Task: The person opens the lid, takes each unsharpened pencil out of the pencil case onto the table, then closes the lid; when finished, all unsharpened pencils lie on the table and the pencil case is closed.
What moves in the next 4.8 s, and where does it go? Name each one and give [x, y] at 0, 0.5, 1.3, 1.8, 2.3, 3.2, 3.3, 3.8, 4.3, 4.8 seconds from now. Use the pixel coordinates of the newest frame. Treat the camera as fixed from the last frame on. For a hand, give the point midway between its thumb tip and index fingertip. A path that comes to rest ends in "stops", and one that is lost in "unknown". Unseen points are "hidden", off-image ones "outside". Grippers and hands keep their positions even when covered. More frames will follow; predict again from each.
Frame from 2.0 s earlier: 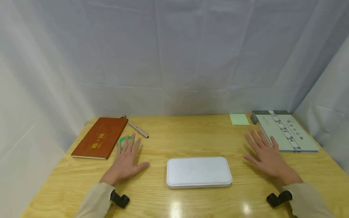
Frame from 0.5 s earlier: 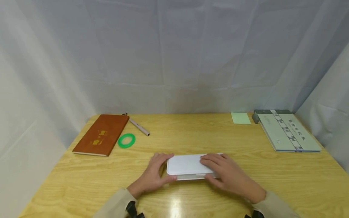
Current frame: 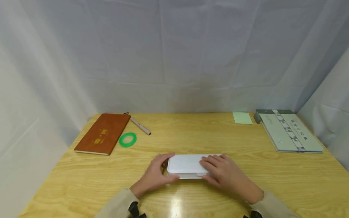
white plastic pencil case: [196, 167] [197, 167] [201, 161] stops
dark blue pencil: hidden hidden hidden hidden [197, 161] [203, 161] [205, 160] [253, 159] [256, 162] [257, 162]
right hand: [195, 167] [196, 166] [196, 134] [199, 128] [201, 159] [205, 160] [211, 160] [253, 158] [250, 161] [208, 162]

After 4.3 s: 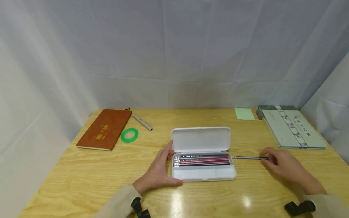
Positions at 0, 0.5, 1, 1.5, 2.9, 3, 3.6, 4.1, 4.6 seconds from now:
red pencil: hidden hidden hidden hidden [223, 155] [235, 157] [260, 164] [259, 160] [266, 160]
right hand: [252, 157] [210, 159] [198, 161] [197, 158] [220, 157] [230, 158] [255, 165] [251, 158] [226, 154]

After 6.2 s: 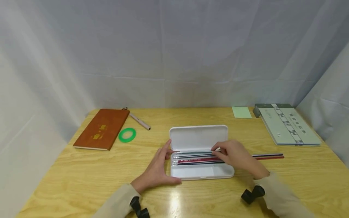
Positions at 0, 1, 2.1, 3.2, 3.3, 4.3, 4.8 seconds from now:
green pencil: [203, 153] [260, 166] [261, 157] stops
red pencil: hidden hidden [200, 160] [210, 154] [216, 155] [258, 161] [259, 158]
right hand: [207, 151] [258, 161] [211, 156] [215, 155] [220, 155] [259, 157] [255, 153]

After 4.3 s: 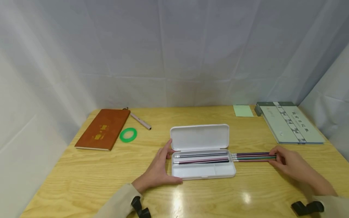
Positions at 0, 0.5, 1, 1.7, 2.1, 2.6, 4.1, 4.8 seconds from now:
black pencil: [201, 155] [201, 155] [201, 155] [202, 154] [233, 156] [264, 163] [261, 158] [261, 158]
right hand: [261, 156] [256, 152] [221, 150] [203, 153] [233, 155] [263, 161] [206, 157] [208, 157]

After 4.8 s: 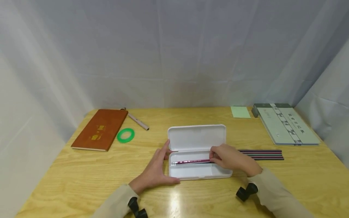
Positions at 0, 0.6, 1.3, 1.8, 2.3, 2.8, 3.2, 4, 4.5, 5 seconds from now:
red pencil: [198, 161] [231, 157] [258, 166] [256, 161] [260, 161] stops
dark blue pencil: [199, 163] [199, 163] [199, 163] [199, 163] [199, 163] [196, 160] [202, 155] [261, 165] [258, 165] [261, 162]
right hand: [205, 158] [238, 159] [264, 166] [249, 157] [212, 157] [200, 158] [208, 153] [266, 166] [258, 164] [225, 156]

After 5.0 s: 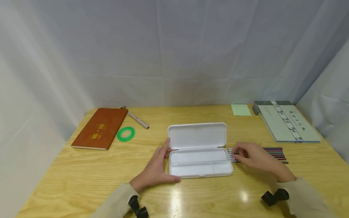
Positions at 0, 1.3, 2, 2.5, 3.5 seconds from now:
white plastic pencil case: [199, 152] [199, 152] [199, 152] [199, 152] [201, 162]
black pencil: hidden [212, 158] [261, 169] [260, 164] [249, 164]
right hand: [226, 155] [215, 158] [264, 170] [256, 164] [222, 142]

